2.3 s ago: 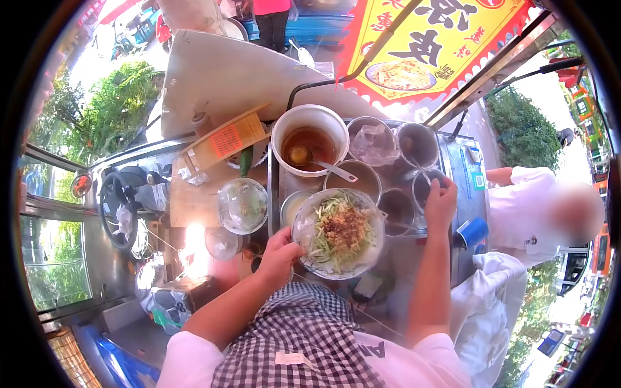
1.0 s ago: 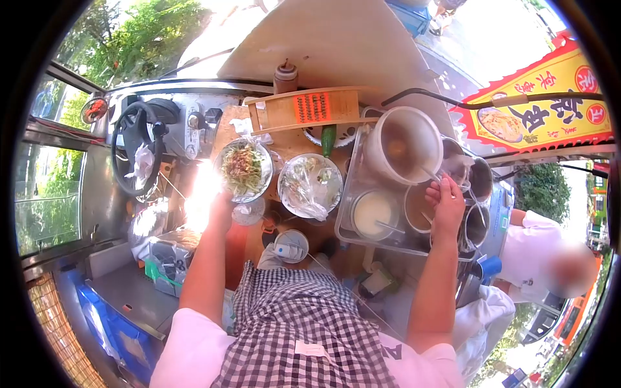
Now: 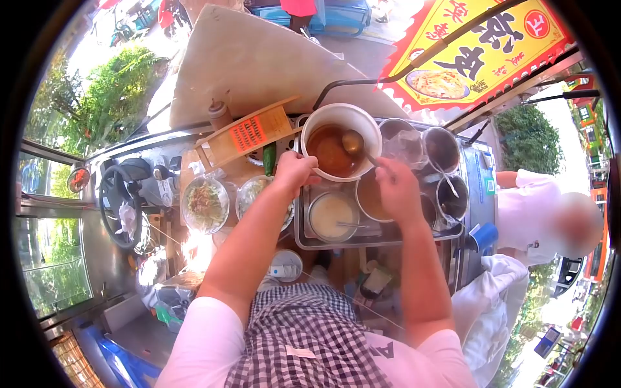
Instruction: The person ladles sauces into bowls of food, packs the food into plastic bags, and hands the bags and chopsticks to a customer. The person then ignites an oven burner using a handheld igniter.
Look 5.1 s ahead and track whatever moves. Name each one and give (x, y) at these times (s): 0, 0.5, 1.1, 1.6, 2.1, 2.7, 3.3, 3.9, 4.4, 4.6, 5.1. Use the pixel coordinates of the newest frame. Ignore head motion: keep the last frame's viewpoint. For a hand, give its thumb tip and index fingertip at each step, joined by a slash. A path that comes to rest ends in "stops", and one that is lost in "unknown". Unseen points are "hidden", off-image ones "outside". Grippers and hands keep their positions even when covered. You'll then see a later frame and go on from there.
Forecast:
brass ladle with steel handle: (364, 152) (351, 169) (352, 157) (347, 152) (232, 179) (187, 210) (170, 220) (269, 151) (348, 160) (347, 163) (336, 158)
left hand: (315, 161)/(311, 161) (312, 171)/(306, 168) (316, 155)/(311, 157) (250, 194)/(252, 185) (207, 274)/(205, 271) (207, 301)/(204, 298) (212, 299)/(208, 297) (216, 286)/(216, 286) (221, 287)/(221, 288) (223, 290)/(223, 292) (218, 291)/(218, 293)
right hand: (382, 171)/(381, 163) (379, 181)/(375, 177) (400, 179)/(392, 172) (405, 174)/(397, 165) (293, 188)/(287, 178) (206, 219)/(206, 209) (193, 248)/(183, 239) (338, 183)/(330, 170) (355, 172)/(357, 164) (358, 172)/(358, 165) (379, 174)/(375, 167)

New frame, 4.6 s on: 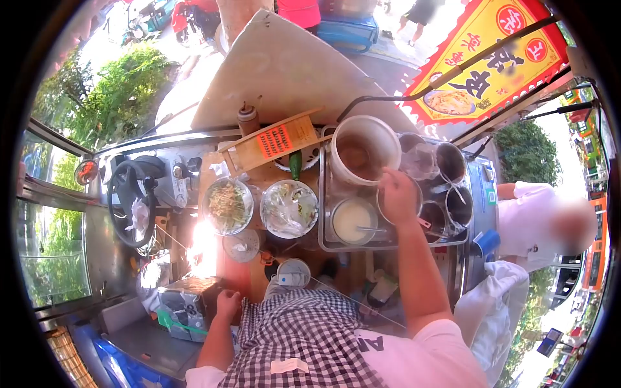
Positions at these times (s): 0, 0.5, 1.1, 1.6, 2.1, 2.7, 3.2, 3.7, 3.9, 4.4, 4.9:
brass ladle with steel handle: (375, 169) (366, 164) (235, 193) (202, 218) (332, 157) (389, 177) (391, 171) stops
clear plastic bag of peanuts: (420, 160) (420, 160) (420, 160) (420, 160) (420, 160) (420, 160) (411, 158) (401, 159) (401, 159) (415, 157) (410, 153)
left hand: (238, 293)/(237, 295) (232, 294)/(232, 297) (225, 304)/(226, 306) (228, 313)/(228, 315) (227, 298)/(227, 299) (242, 275)/(242, 276) (307, 239)/(302, 235) (317, 260)/(310, 256) (338, 239)/(331, 232) (425, 151)/(421, 142) (427, 148)/(425, 149)
right hand: (386, 177)/(385, 171) (408, 177)/(403, 172) (289, 195)/(285, 188) (235, 242)/(228, 230) (385, 187)/(377, 177) (407, 179)/(397, 183) (421, 167)/(418, 167) (412, 160)/(416, 163) (415, 166)/(417, 164) (424, 165)/(419, 161) (418, 156)/(415, 156)

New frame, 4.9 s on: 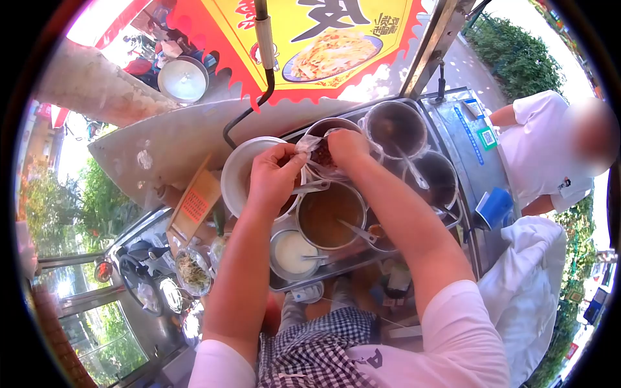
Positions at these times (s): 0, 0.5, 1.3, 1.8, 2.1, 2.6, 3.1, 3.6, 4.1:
small metal spoon: hidden (327, 149) (327, 159) (348, 148) (310, 170) (181, 271) (169, 281) hidden hidden
left hand: (304, 154)/(304, 155) (302, 152)/(302, 153) (292, 166)/(294, 165) (231, 219)/(226, 204) (201, 296)/(197, 287) (188, 316)/(188, 312) (186, 307)/(189, 304) (194, 306)/(196, 302) (208, 314)/(209, 311)
right hand: (338, 146)/(337, 146) (341, 146)/(340, 146) (341, 154)/(338, 155) (368, 145)/(362, 144) (326, 167)/(321, 164) (182, 270)/(184, 269) (171, 282)/(170, 277) (177, 242)/(176, 235) (332, 152)/(339, 145)

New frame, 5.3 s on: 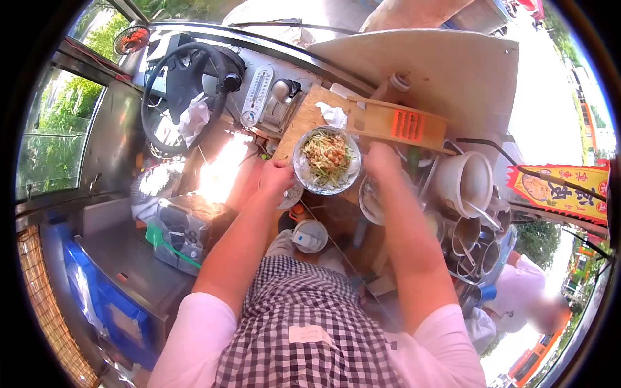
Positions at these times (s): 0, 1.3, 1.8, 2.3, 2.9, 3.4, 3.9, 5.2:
clear bag of noodles with brown topping: (327, 158) (344, 156) (353, 169) (338, 166) (360, 186) (390, 214) (392, 227) (356, 333)
clear bag of noodles and cucumber: (373, 199) (373, 199) (390, 196) (386, 194) (384, 194) (382, 202) (375, 207) (329, 276)
left hand: (294, 169)/(287, 166) (338, 159)/(343, 152) (352, 171)/(344, 158) (318, 189)/(315, 155) (390, 173)/(379, 146) (436, 189)/(427, 168) (436, 168)/(438, 181) (369, 332)/(386, 325)
right hand: (371, 156)/(371, 152) (350, 192)/(352, 178) (417, 222)/(437, 212) (431, 205)/(429, 196) (423, 204)/(424, 193) (434, 208)/(436, 198) (420, 218)/(423, 211) outside/(376, 385)

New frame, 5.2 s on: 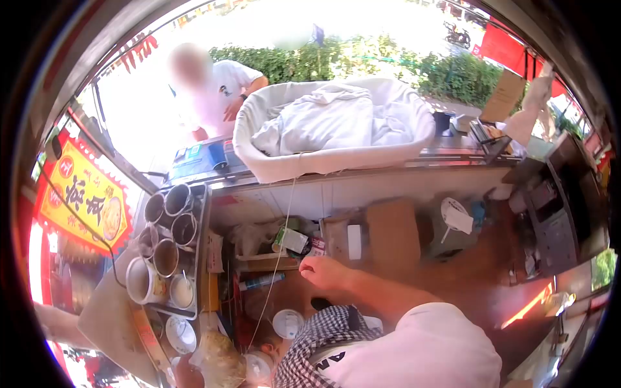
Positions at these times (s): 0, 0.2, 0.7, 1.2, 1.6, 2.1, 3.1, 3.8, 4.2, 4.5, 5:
clear bag of noodles with brown topping: (217, 363) (240, 350) (296, 321) (355, 283) (396, 251) (368, 254) (372, 245) (438, 180) (462, 122) (465, 94) (462, 81)
clear bag of noodles and cucumber: (227, 366) (250, 353) (304, 325) (360, 288) (398, 257) (372, 259) (377, 250) (439, 187) (463, 132) (464, 103) (462, 88)
thin plastic carrier bag: hidden hidden (552, 122) (546, 134) (541, 141) (578, 118) (474, 101) (450, 88) (442, 83) (444, 90) (434, 106)
left hand: (194, 369)/(189, 356) (220, 362)/(215, 346) unknown
right hand: (305, 274)/(304, 271) (376, 252)/(375, 251) unknown

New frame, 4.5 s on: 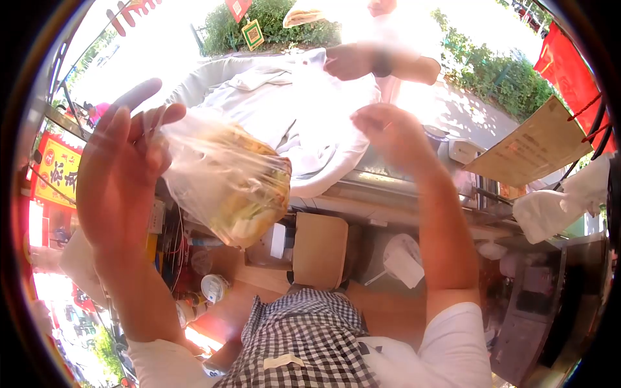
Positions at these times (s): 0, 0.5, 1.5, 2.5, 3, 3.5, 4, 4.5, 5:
clear bag of noodles with brown topping: (237, 184) (319, 111) (338, 104) (307, 135) (310, 147) (309, 144) (309, 141) (307, 136) (310, 94)
clear bag of noodles and cucumber: (248, 201) (327, 131) (341, 119) (311, 146) (312, 154) (311, 150) (312, 148) (310, 142) (317, 98)
thin plastic carrier bag: (335, 112) (338, 133) (329, 139) (306, 136) (307, 148) (307, 144) (309, 139) (306, 129) (308, 89)
left hand: (117, 109)/(158, 85) outside (346, 28)/(340, 35) (314, 95)/(330, 80) (323, 117)/(336, 88) (317, 115)/(331, 91) (298, 91)/(308, 72) (266, 143)/(269, 119) (257, 202)/(257, 179)
right hand: (360, 121)/(359, 117) (297, 168)/(299, 164) (316, 161)/(317, 161) (326, 106)/(326, 100) (315, 113)/(320, 96) (313, 111)/(311, 116) (320, 112)/(318, 117) (319, 95)/(317, 94) (344, 137)/(347, 127)

